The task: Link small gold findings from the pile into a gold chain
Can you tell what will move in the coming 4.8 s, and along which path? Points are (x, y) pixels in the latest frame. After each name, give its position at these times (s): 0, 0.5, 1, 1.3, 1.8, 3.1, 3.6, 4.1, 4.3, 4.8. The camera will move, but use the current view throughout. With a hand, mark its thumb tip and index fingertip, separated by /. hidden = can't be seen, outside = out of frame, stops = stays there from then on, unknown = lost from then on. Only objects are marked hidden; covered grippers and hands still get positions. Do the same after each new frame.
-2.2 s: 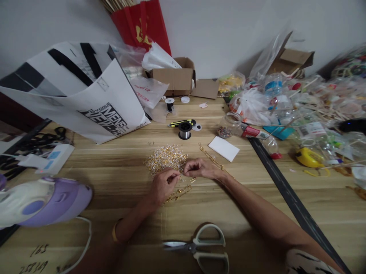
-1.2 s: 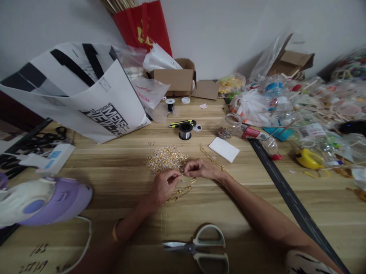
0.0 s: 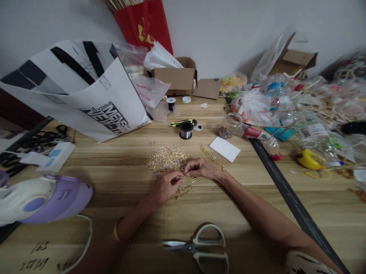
left hand: (181, 179)/(183, 179) (183, 178)/(184, 181) (180, 175)/(182, 180) (179, 174)/(181, 179) (180, 173)/(181, 177) (186, 169)/(187, 172) (191, 174)/(189, 166) (191, 175)/(188, 171) (188, 174)/(187, 173) (186, 171)/(184, 172)
right hand: (186, 177)/(186, 176) (185, 177)/(186, 177) (186, 177)/(184, 177) (186, 176)/(184, 176) (186, 175)/(184, 175) (188, 174)/(187, 174) (188, 172)/(189, 174) (191, 163)/(191, 165) (202, 153)/(200, 153) (197, 165)/(195, 167)

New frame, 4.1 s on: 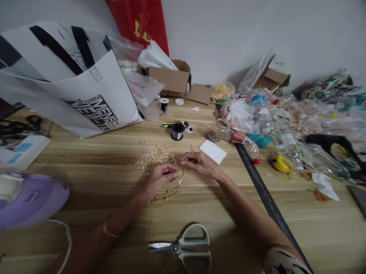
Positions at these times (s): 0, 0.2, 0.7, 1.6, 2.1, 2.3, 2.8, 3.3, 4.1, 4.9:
left hand: (180, 175)/(177, 172) (178, 175)/(177, 174) (176, 172)/(174, 172) (174, 170)/(173, 171) (175, 170)/(173, 172) (175, 170)/(174, 171) (176, 168)/(174, 170) (180, 168)/(178, 169) (179, 170)/(180, 173) (179, 171)/(179, 174)
right hand: (181, 164)/(181, 165) (192, 154)/(190, 155) (187, 166)/(185, 168) (184, 168)/(183, 170) (189, 164)/(187, 166) (189, 163)/(190, 166) (188, 165)/(188, 167) (184, 166)/(185, 167) (187, 162)/(188, 163) (179, 171)/(176, 171)

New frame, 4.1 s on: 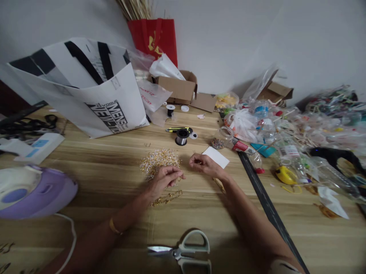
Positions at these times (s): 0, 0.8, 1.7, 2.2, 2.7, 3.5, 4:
gold beaded chain on thin thread: (172, 196) (172, 196) (172, 196) (171, 196) (180, 194) (180, 193) (172, 196)
left hand: (183, 173)/(183, 177) (183, 174)/(182, 177) (184, 177)/(184, 179) (186, 181)/(184, 184) (187, 185)/(188, 184) (186, 183)/(185, 186) (183, 180)/(179, 182)
right hand: (191, 166)/(191, 167) (183, 175)/(180, 174) (183, 175)/(183, 175) (182, 178)/(183, 179) (186, 188)/(187, 189) (187, 187)/(186, 188) (196, 180)/(196, 183)

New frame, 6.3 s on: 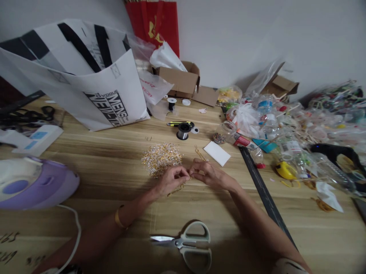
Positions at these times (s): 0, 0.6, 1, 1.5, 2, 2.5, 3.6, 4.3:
gold beaded chain on thin thread: (177, 189) (176, 189) (176, 189) (175, 190) (176, 189) (178, 188) (188, 178) (188, 178)
left hand: (190, 179)/(188, 180) (191, 178)/(187, 179) (191, 177)/(186, 179) (190, 176)/(185, 177) (188, 175)/(187, 177) (189, 175)/(188, 176) (183, 186)/(184, 188) (185, 186)/(184, 188)
right hand: (192, 175)/(192, 177) (194, 173)/(192, 175) (189, 175)/(184, 175) (193, 173)/(191, 175) (188, 179)/(188, 178) (189, 178)/(187, 178) (192, 178)/(192, 179) (192, 178)/(191, 178)

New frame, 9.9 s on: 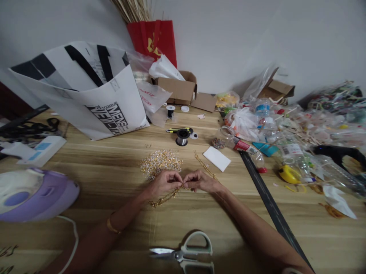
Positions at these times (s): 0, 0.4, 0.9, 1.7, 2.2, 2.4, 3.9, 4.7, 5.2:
left hand: (183, 186)/(181, 184) (183, 188)/(181, 185) (184, 190)/(182, 187) (183, 186)/(182, 187) (183, 186)/(181, 188) (183, 186)/(181, 188) (186, 189)/(184, 188) (188, 194)/(185, 192) (186, 191)/(185, 191)
right hand: (184, 187)/(183, 189) (183, 187)/(183, 188) (183, 188)/(183, 189) (185, 184)/(185, 185) (196, 182)/(195, 183) (198, 182)/(198, 186) (188, 187)/(183, 190) (187, 188)/(185, 190) (190, 185)/(187, 187)

